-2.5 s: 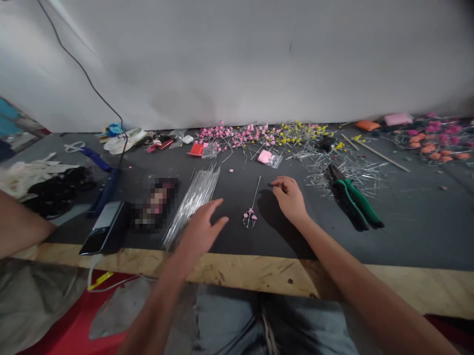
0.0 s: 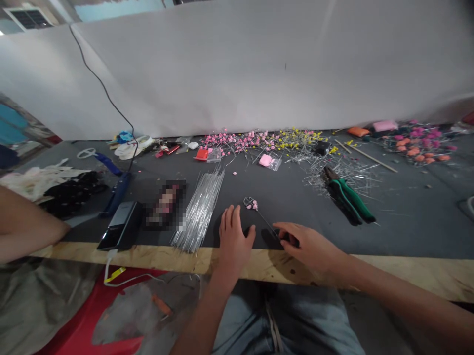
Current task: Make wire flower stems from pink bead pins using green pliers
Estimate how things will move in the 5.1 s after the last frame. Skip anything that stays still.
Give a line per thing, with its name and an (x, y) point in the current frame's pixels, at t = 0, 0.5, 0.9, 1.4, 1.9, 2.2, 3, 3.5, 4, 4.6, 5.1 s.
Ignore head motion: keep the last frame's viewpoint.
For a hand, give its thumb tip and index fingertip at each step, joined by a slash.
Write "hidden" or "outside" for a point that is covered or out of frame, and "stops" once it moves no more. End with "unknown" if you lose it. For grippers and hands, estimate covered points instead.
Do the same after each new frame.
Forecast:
wire flower stem with pink petals: (257, 210) (257, 213) (256, 213) (256, 212) (256, 209) (255, 203) (254, 190) (258, 197) stops
small pink clay lump: (235, 173) (235, 173) (235, 173) (235, 173) (235, 173) (235, 173) (235, 173) (235, 173) (234, 170) (255, 181) (261, 185)
left hand: (251, 226)/(241, 207) (267, 255)/(257, 228) (261, 250)/(256, 231) (260, 250)/(258, 233) (259, 250)/(258, 234) (260, 249)/(258, 234) (237, 196)/(240, 189) (235, 175)/(237, 169) (236, 172)/(237, 169) (255, 182)/(255, 179) (260, 188)/(262, 185)
right hand: (286, 242)/(271, 228) (271, 200)/(267, 196) (253, 193)/(248, 194) (253, 196)/(249, 197) (255, 193)/(251, 193) (254, 188)/(252, 189) (260, 177)/(258, 175) (267, 181)/(264, 180) (267, 181)/(265, 181) (266, 181)/(261, 183) (263, 186)/(258, 187)

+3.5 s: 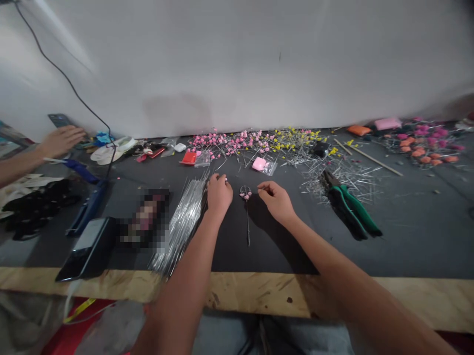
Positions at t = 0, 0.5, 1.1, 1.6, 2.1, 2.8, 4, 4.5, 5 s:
small pink clay lump: (226, 180) (224, 179) (247, 192) (253, 197) (255, 200) (254, 197) (253, 195) (249, 191) (252, 195)
left hand: (226, 183)/(227, 176) (226, 180)/(227, 176) (246, 195)/(247, 190) (253, 201)/(255, 197) (255, 203)/(256, 199) (254, 201)/(256, 197) (253, 201)/(256, 199) (248, 195)/(248, 190) (251, 199)/(252, 196)
right hand: (261, 191)/(258, 189) (261, 192)/(259, 190) (259, 193)/(254, 194) (256, 198)/(250, 199) (258, 198)/(254, 202) (256, 196)/(254, 197) (256, 195)/(256, 194) (258, 190)/(253, 188) (254, 195)/(250, 194)

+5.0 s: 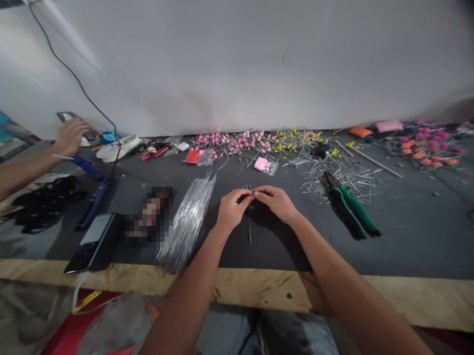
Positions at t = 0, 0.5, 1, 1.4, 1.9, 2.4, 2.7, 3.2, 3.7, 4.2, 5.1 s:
small pink clay lump: (253, 193) (230, 184) (232, 179) (231, 178) (230, 179) (232, 180) (231, 179) (254, 184) (264, 188) (263, 189) (234, 180)
left hand: (253, 197)/(253, 195) (229, 185)/(228, 181) (233, 180)/(234, 176) (232, 178)/(234, 176) (230, 180)/(234, 178) (232, 181)/(234, 177) (230, 181)/(235, 177) (254, 185)/(254, 178) (261, 189)/(261, 182) (261, 192)/(264, 190) (231, 177)/(233, 176)
right hand: (256, 194)/(252, 193) (259, 190)/(257, 188) (261, 190)/(259, 190) (265, 189)/(262, 188) (265, 189)/(262, 185) (266, 186)/(262, 185) (265, 187)/(262, 184) (263, 190)/(260, 188) (264, 190)/(259, 189) (264, 190)/(261, 194) (268, 187)/(263, 184)

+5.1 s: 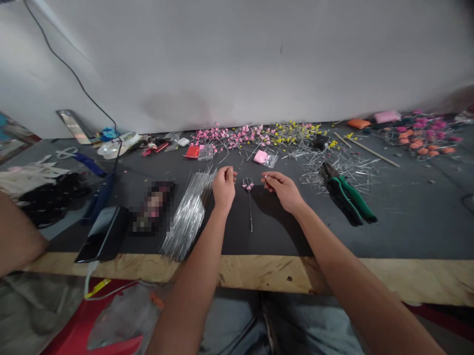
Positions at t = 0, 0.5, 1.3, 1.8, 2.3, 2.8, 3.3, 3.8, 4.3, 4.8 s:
left hand: (231, 169)/(233, 169) (231, 172)/(233, 169) (230, 172)/(234, 172) (232, 171)/(237, 168) (238, 176)/(246, 168) (261, 181)/(264, 178) (233, 170)/(232, 170) (233, 177)/(233, 177) (229, 181)/(232, 176) (227, 180)/(234, 176)
right hand: (267, 177)/(263, 175) (268, 177)/(267, 174) (271, 174)/(269, 178) (268, 177)/(265, 175) (265, 178)/(262, 176) (266, 178)/(261, 186) (267, 177)/(262, 181) (267, 177)/(263, 181) (258, 192)/(255, 188) (247, 177)/(246, 179)

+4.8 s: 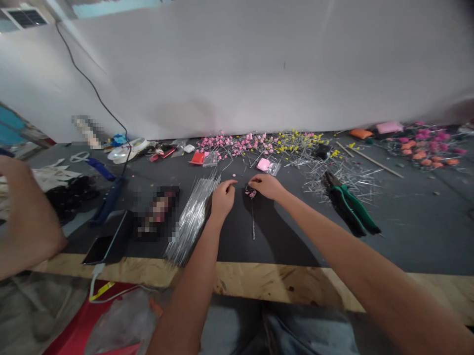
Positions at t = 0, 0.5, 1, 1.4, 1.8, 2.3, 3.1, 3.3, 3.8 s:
left hand: (231, 187)/(238, 183) (230, 187)/(236, 182) (230, 187)/(236, 182) (231, 186)/(236, 182) (236, 187)/(237, 186) (241, 196)/(238, 189) (239, 193)/(241, 191) (240, 210)/(236, 200) (248, 204)/(236, 191)
right hand: (251, 184)/(250, 185) (249, 186)/(248, 187) (252, 186)/(250, 185) (254, 184)/(250, 183) (254, 180)/(249, 180) (273, 180)/(268, 180) (286, 192)/(285, 191) stops

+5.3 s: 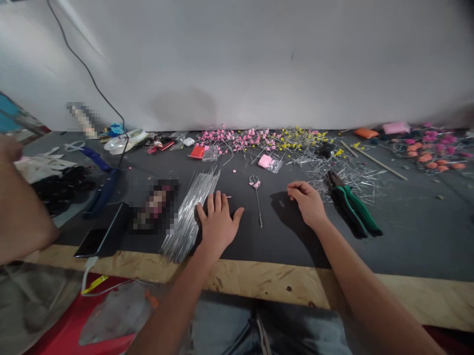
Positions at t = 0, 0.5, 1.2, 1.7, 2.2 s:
left hand: (240, 209)/(225, 195) (238, 221)/(225, 204) (241, 218)/(232, 201) stops

